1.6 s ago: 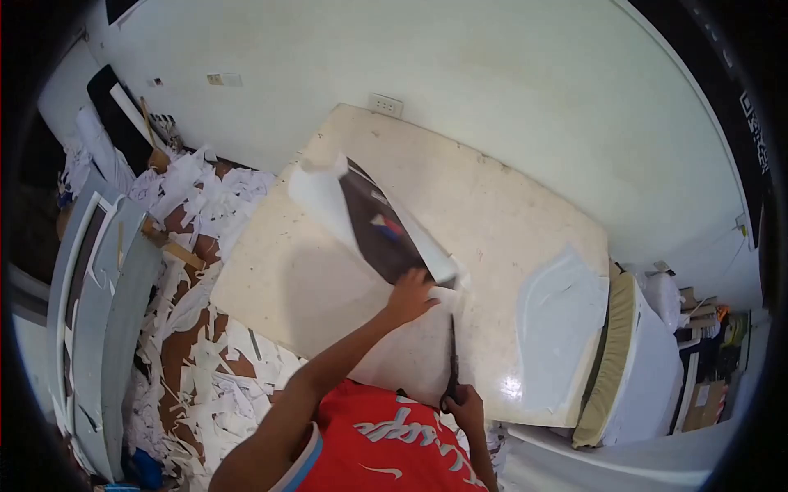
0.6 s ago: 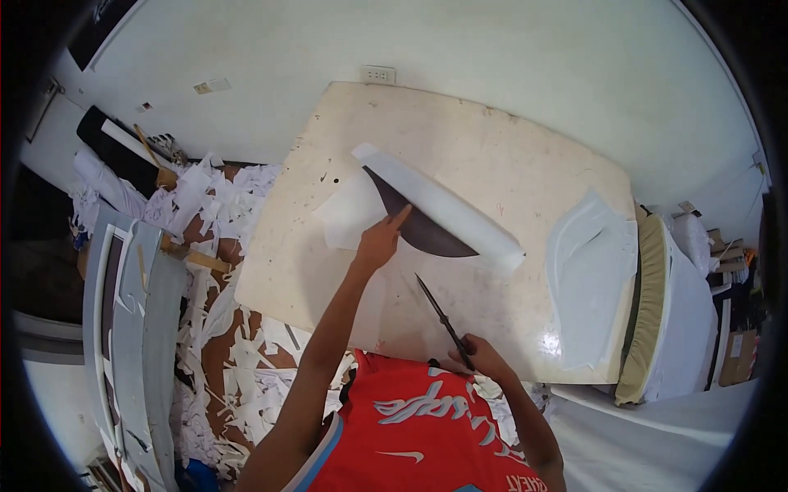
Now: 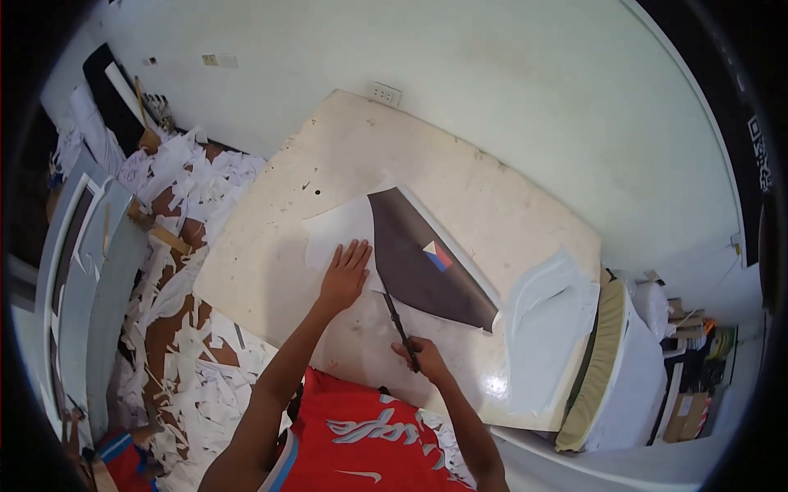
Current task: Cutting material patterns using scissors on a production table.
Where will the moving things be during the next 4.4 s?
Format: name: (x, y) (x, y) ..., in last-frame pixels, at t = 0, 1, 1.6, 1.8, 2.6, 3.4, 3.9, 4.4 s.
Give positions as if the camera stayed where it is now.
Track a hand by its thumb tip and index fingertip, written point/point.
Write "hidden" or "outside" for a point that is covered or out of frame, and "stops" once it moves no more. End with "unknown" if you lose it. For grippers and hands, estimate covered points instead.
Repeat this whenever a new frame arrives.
large black scissors: (401, 330) (385, 301) (381, 291) (381, 282) (383, 275) (381, 243) (417, 328) (418, 347)
dark printed pattern sheet with Philippine flag: (425, 258) (406, 257) (408, 255) (408, 259) (412, 244) (427, 241) (434, 238) (438, 243)
large white paper offcut: hidden hidden hidden hidden hidden (330, 234) (306, 237) (323, 222)
left hand: (366, 269)/(368, 244) (371, 269)/(365, 244) (370, 272)/(366, 245) (370, 282)/(367, 250) (362, 225)/(359, 202) (361, 227)/(360, 205) (320, 244)/(322, 230) (397, 224)/(409, 209)
right hand: (392, 346)/(407, 357) (376, 324)/(391, 339) (372, 308)/(387, 324) (369, 295)/(383, 313) (372, 290)/(386, 306) (371, 259)/(390, 273) (411, 359)/(424, 368) (408, 375)/(423, 387)

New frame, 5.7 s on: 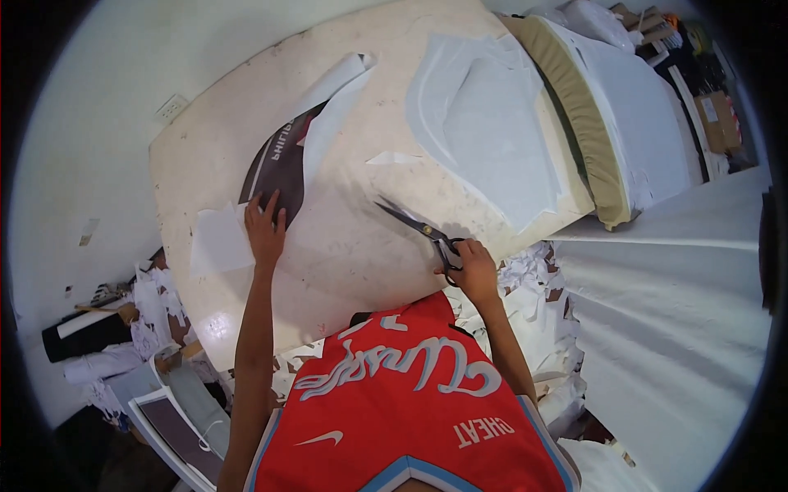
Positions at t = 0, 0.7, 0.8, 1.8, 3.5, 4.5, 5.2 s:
large black scissors: (427, 231) (412, 223) (418, 222) hidden hidden (420, 234) (420, 234)
dark printed pattern sheet with Philippine flag: (293, 141) (289, 157) (302, 143) hidden hidden (318, 154) (318, 154)
left hand: (280, 210)/(276, 193) (278, 212)/(270, 199) (291, 206)/(282, 192) (516, 301)/(533, 288) (397, 257)/(392, 254) (423, 289)/(420, 285) (329, 262)/(331, 248)
right hand: (435, 269)/(452, 250) (426, 265)/(435, 243) (425, 261)/(436, 239) (495, 380)/(499, 389) (308, 385)/(320, 388) (409, 367)/(400, 366) (447, 331)/(436, 332)

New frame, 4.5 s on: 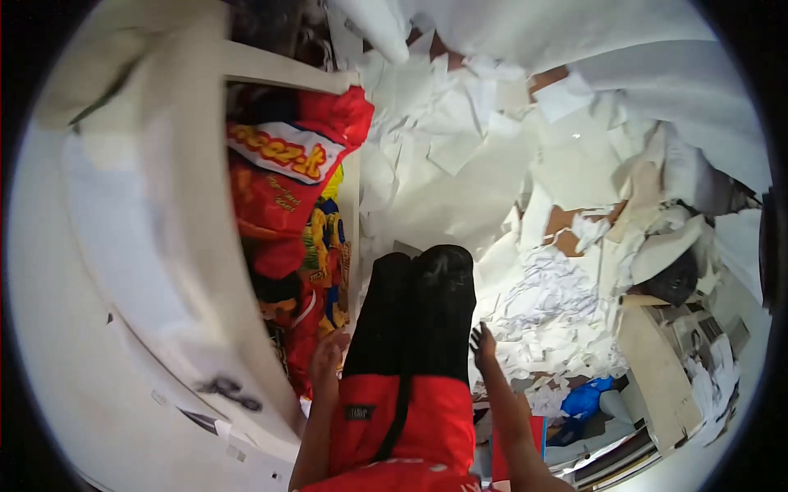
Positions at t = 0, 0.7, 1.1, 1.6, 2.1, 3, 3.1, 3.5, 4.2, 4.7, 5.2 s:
large black scissors: (222, 391) (222, 391) (222, 391) (209, 390) (226, 359) (247, 397) (242, 393) (240, 406) (230, 416) (216, 409) (225, 417)
dark printed pattern sheet with Philippine flag: (185, 400) (185, 400) (185, 400) (185, 400) (172, 396) (184, 378) (179, 373) stops
left hand: (335, 345)/(339, 331) (236, 441)/(229, 430) (259, 426)/(260, 419) (281, 407)/(265, 404) (237, 416)/(228, 413) (246, 395)/(230, 395) (241, 391)/(226, 390) (241, 394)/(228, 395) (241, 394)/(236, 400) (242, 392)/(236, 400) (252, 410)/(247, 409)
right hand: (483, 322)/(478, 321) (453, 298)/(447, 302) (369, 331)/(385, 329) (217, 395)/(215, 387) (282, 379)/(255, 360) (273, 397)/(280, 375) (272, 387)/(276, 375) (266, 398)/(268, 383) (250, 397)/(248, 382) (231, 384)/(225, 367) (250, 391)/(235, 361)

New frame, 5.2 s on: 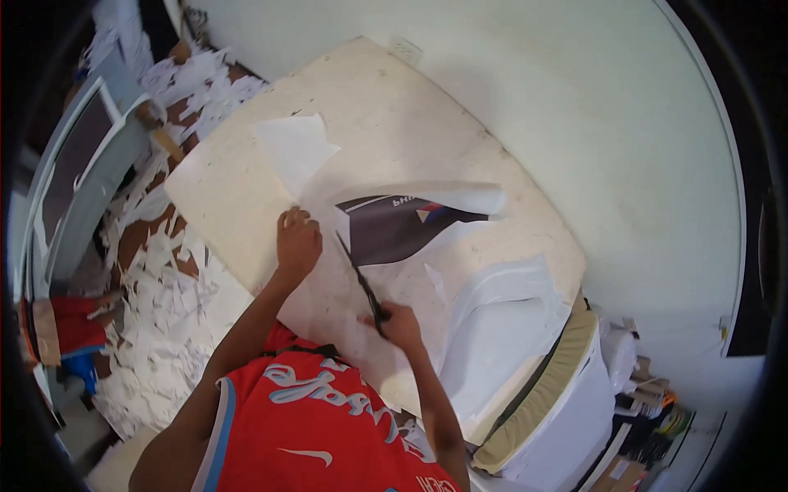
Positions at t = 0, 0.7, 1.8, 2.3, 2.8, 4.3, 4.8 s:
large black scissors: (364, 285) (384, 315) (384, 315) (384, 315) (382, 318) (352, 315) (350, 273)
dark printed pattern sheet with Philippine flag: (416, 219) (478, 297) (492, 341) (404, 272) (375, 209) (403, 213) (404, 213)
left hand: (319, 229)/(320, 215) (529, 284)/(539, 265) (500, 393)/(525, 383) (367, 240)/(370, 224) (327, 261)/(337, 242) (353, 267)/(351, 237) (351, 267)/(349, 237)
right hand: (360, 318)/(383, 322) (492, 310)/(477, 295) (463, 314)/(447, 291) (420, 334)/(407, 323) (389, 348)/(397, 330) (350, 342)/(358, 355) (350, 294)/(361, 308)

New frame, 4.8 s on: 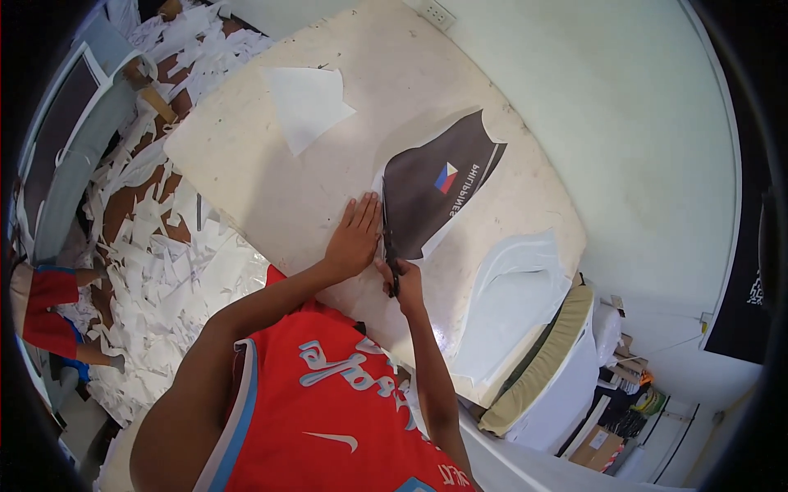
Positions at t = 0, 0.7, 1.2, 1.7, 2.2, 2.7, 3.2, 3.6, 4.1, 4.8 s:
large black scissors: (388, 244) (369, 267) (367, 278) (365, 254) (363, 243) (362, 258) (396, 336) (400, 342) (405, 330) (385, 300)
dark printed pattern sheet with Philippine flag: (437, 182) (418, 190) (418, 190) (413, 189) (411, 183) (411, 184) (434, 188) (426, 193) (423, 191) (457, 227)
narrow white paper offcut: hidden (340, 209) (341, 212) (348, 199) (343, 199) (290, 212) (281, 200) stops
left hand: (377, 235)/(377, 203) (347, 240)/(352, 214) (345, 236)/(355, 213) (346, 230)/(357, 205) (345, 231)/(355, 207) (313, 229)/(314, 200) (411, 244)/(443, 248) (421, 250)/(435, 242) (403, 254)/(430, 268) (399, 239)/(415, 241)
right hand: (375, 262)/(386, 276) (361, 290)/(368, 304) (357, 304)/(363, 319) (353, 271)/(359, 287) (349, 264)/(362, 278) (351, 290)/(367, 300) (378, 362)/(384, 377) (384, 357)/(382, 369) (393, 345)/(386, 356) (372, 324)/(369, 335)

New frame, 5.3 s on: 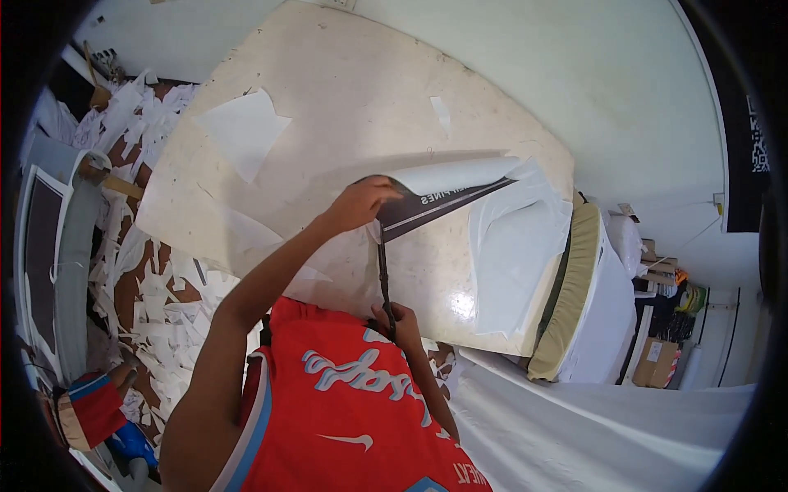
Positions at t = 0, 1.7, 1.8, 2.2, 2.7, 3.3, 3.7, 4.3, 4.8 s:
large black scissors: (384, 285) (385, 250) (384, 250) (380, 242) (379, 261) (379, 281) stops
dark printed pattern sheet with Philippine flag: (437, 192) (434, 195) (434, 195) (434, 190) (444, 189) (450, 191) (579, 174) (526, 250) (498, 261)
left hand: (381, 214)/(401, 208) (364, 226)/(352, 182) (364, 227)/(351, 181) (365, 225)/(347, 176) (307, 226)/(316, 198) (415, 240)/(415, 218) (507, 264)/(518, 248) (502, 245)/(498, 240) (455, 285)/(457, 260)
right hand: (373, 307)/(381, 323) (385, 277)/(401, 285) (385, 277)/(401, 285) (380, 267)/(396, 277) (380, 300)/(397, 296) (492, 199)/(493, 215) (597, 190)/(599, 185) (520, 306)/(520, 281) (521, 286)/(534, 277)

